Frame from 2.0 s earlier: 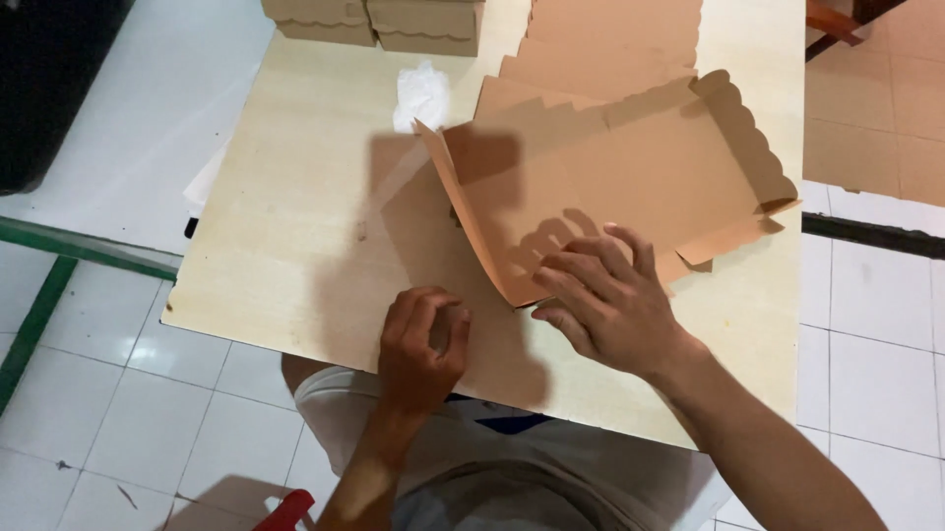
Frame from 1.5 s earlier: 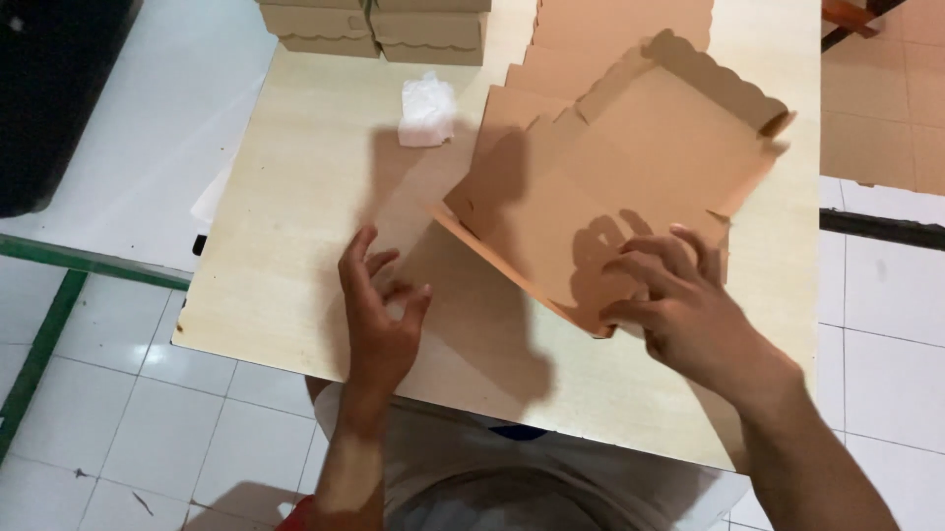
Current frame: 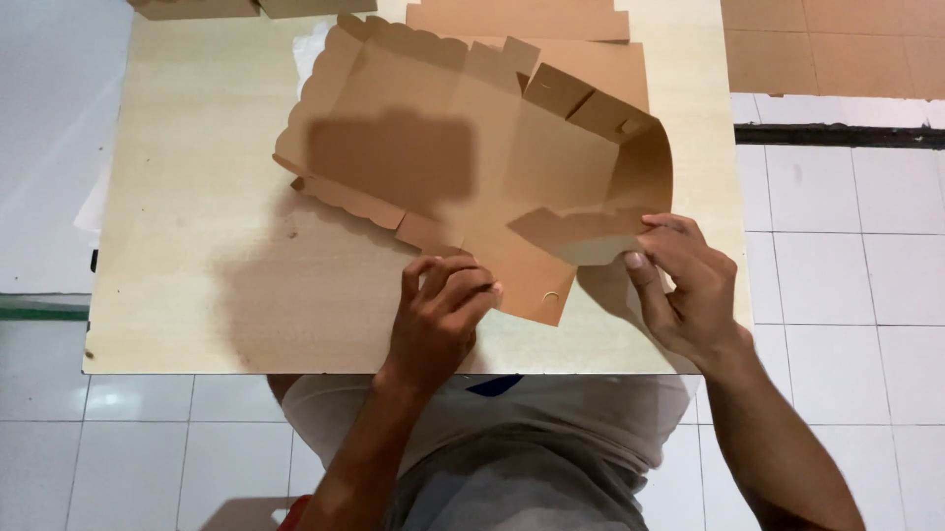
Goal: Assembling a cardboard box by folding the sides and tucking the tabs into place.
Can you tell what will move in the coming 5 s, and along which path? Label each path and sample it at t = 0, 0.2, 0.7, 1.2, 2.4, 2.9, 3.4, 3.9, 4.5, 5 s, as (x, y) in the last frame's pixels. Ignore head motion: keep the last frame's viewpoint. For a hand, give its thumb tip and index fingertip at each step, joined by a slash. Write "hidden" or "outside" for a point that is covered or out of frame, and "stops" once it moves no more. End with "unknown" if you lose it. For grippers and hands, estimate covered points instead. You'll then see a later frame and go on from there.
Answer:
brown cardboard box with scalloped lid: (480, 162) (477, 165) (414, 203) (406, 188) (385, 248) (389, 246) (380, 252) (367, 250) (366, 249) (356, 252)
left hand: (492, 288)/(491, 301) (496, 286)/(499, 295) (489, 281)/(504, 297) (510, 249)/(503, 218) (534, 225)/(554, 205) (525, 209)/(509, 181) (544, 221)/(527, 209) (516, 220)/(525, 215) (511, 224)/(513, 205) (513, 218)/(512, 219)
right hand: (632, 256)/(623, 258) (597, 245)/(598, 239) (541, 231)/(530, 225) (530, 222)/(556, 156) (519, 230)/(529, 183) (531, 213)/(546, 199) (537, 222)/(538, 213) (540, 217)/(558, 235) (544, 296)/(579, 244) (540, 257)/(530, 257)

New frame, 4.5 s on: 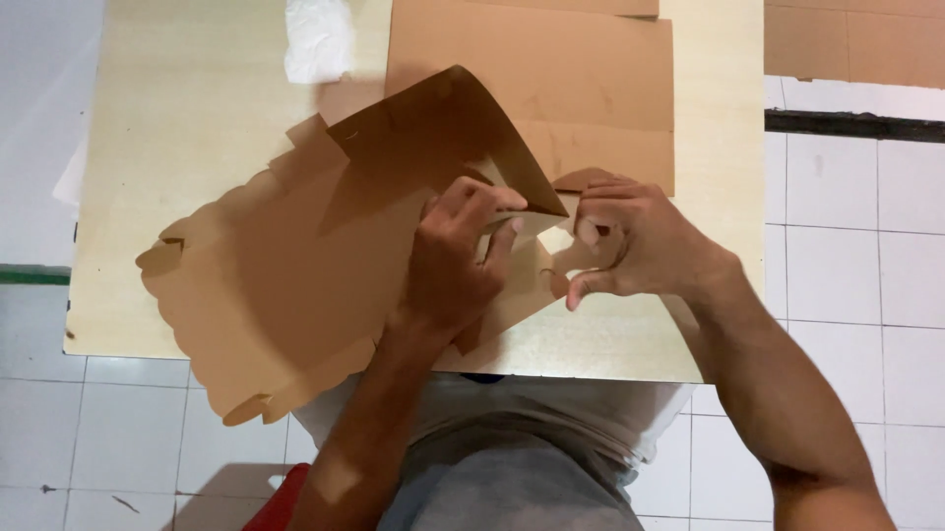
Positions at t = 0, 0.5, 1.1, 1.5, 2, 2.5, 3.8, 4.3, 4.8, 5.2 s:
brown cardboard box with scalloped lid: (359, 243) (348, 245) (328, 246) (331, 253) (334, 252) (338, 252) (346, 253) (345, 254) (342, 257) (336, 258)
left hand: (516, 223)/(519, 203) (518, 216)/(517, 217) (494, 229)/(497, 232) (497, 244)/(501, 247) (497, 238)/(496, 248) (518, 228)/(512, 237) (521, 230)/(521, 236) (522, 232)/(520, 239) (519, 241)/(517, 246) (519, 258)/(521, 251)
right hand: (546, 303)/(588, 249) (544, 259)/(533, 258) (518, 260)/(510, 265) (517, 260)/(526, 277) (525, 264)/(532, 284) (525, 259)/(532, 277) (535, 257)/(541, 281) (534, 260)/(540, 282) (527, 251)/(530, 266) (526, 246)/(536, 262)

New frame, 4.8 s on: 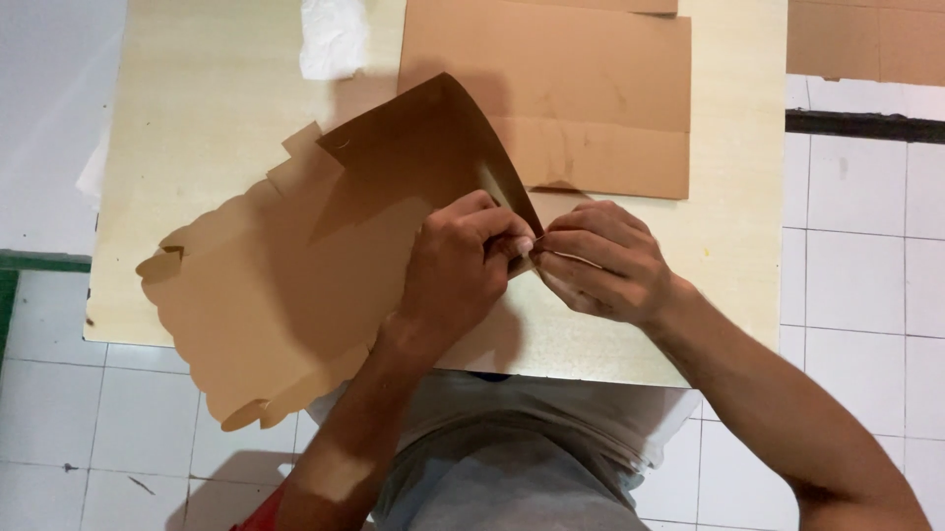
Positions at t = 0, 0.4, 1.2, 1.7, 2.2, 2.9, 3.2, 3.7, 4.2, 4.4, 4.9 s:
brown cardboard box with scalloped lid: (351, 251) (346, 252) (339, 253) (355, 201) (350, 197) (350, 197) (345, 197) (346, 194) (372, 184) (371, 176) (354, 179)
left hand: (529, 239)/(527, 243) (528, 256)/(530, 249) (505, 263)/(515, 263) (502, 244)/(507, 252) (500, 241)/(502, 249) (493, 240)/(499, 247) (499, 246)/(495, 246) (511, 247)/(498, 243) (418, 347)/(396, 283) (381, 304)/(388, 289) (346, 266)/(361, 274)
right hand: (536, 249)/(539, 264) (535, 244)/(545, 261) (530, 249)/(546, 273) (525, 251)/(536, 275) (519, 234)/(519, 252) (506, 239)/(514, 241) (500, 246)/(509, 244) (506, 238)/(518, 249) (578, 223)/(553, 234) (539, 215)/(545, 221) (468, 259)/(456, 253)

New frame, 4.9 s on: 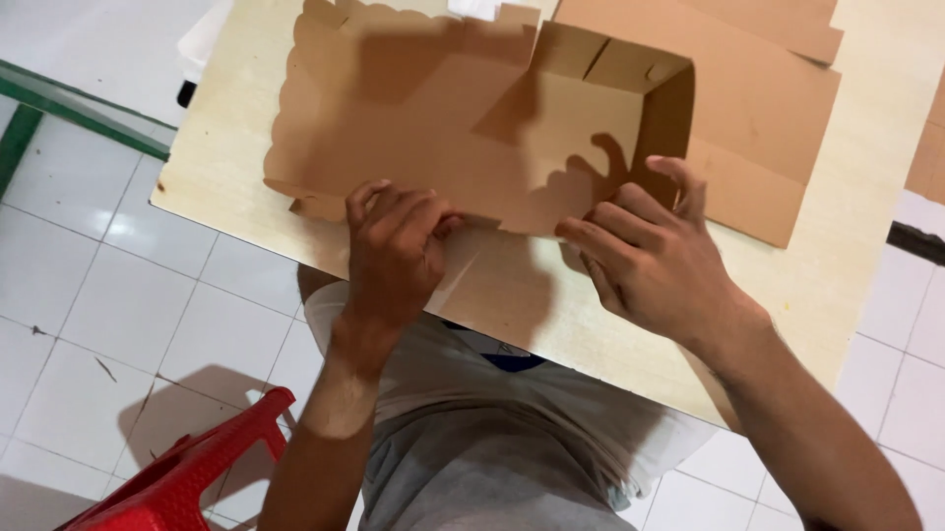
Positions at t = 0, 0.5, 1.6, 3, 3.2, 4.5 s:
brown cardboard box with scalloped lid: (484, 125) (540, 115) (545, 103) (573, 90) (572, 86) (564, 88)
left hand: (440, 211)/(454, 223) (534, 171)/(538, 175) (489, 193)/(494, 191) (598, 168)/(582, 150) stops
right hand: (571, 240)/(558, 231) (561, 193)/(553, 193) (601, 233)/(588, 220) (575, 193)/(586, 212) (577, 198)/(591, 214) (578, 187)/(596, 216)

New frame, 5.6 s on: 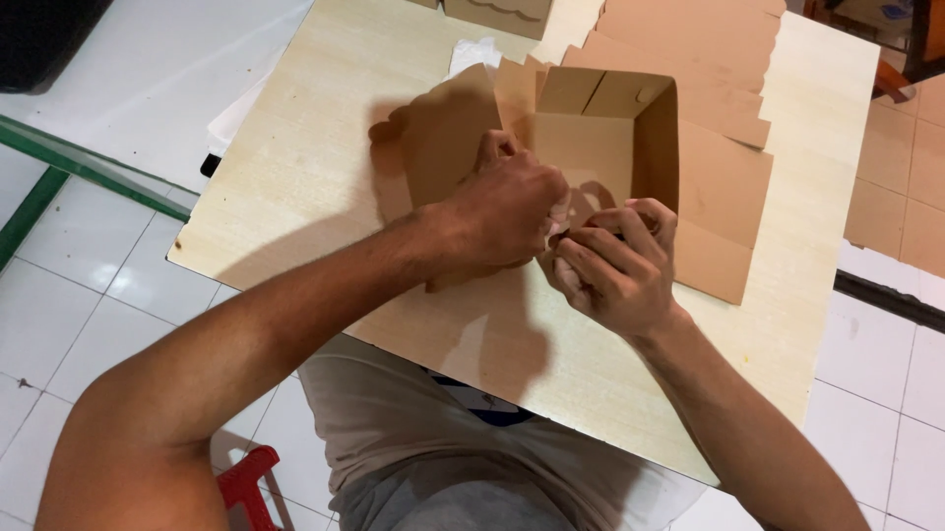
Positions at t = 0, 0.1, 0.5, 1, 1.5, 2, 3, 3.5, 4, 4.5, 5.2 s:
brown cardboard box with scalloped lid: (532, 165) (532, 166) (529, 173) (529, 176) (518, 180) (511, 186) (517, 196) (520, 197) (541, 188) (543, 192) (545, 204)
left hand: (553, 231)/(544, 229) (553, 232)/(548, 227) (552, 232)/(548, 225) (560, 236)/(558, 230) (550, 221)/(531, 217) (552, 235)/(527, 227) (554, 250)/(540, 226) (548, 237)/(549, 237) (546, 283)/(542, 258) (544, 277)/(544, 259) (544, 269)/(552, 260)
right hand: (556, 240)/(564, 258) (558, 244)/(564, 261) (555, 247)/(563, 260) (557, 251)/(566, 258) (559, 240)/(561, 257) (557, 246)/(557, 239) (551, 264)/(548, 259) (554, 251)/(558, 268) (562, 258)/(561, 263) (571, 262)/(576, 270) (581, 277)/(584, 280)

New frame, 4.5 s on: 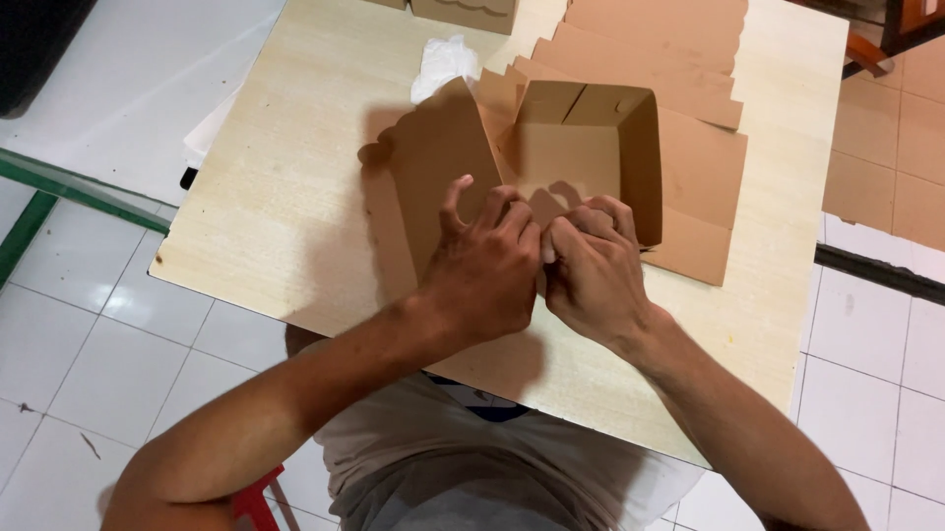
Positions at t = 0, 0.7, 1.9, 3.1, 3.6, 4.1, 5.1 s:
brown cardboard box with scalloped lid: (517, 184) (519, 197) (469, 257) (470, 222) (467, 206) (485, 210) (434, 188)
left hand: (523, 270)/(522, 251) (523, 261)/(531, 252) (386, 315)/(412, 308) (354, 349)/(404, 318) (403, 296)/(414, 311) (417, 314)/(420, 331) (431, 269)/(432, 277)
right hand: (549, 253)/(554, 260) (560, 268)/(561, 270) (609, 191)/(626, 187) (508, 278)/(499, 285) (481, 296)/(483, 300) (493, 278)/(495, 281) (475, 272)/(472, 257)

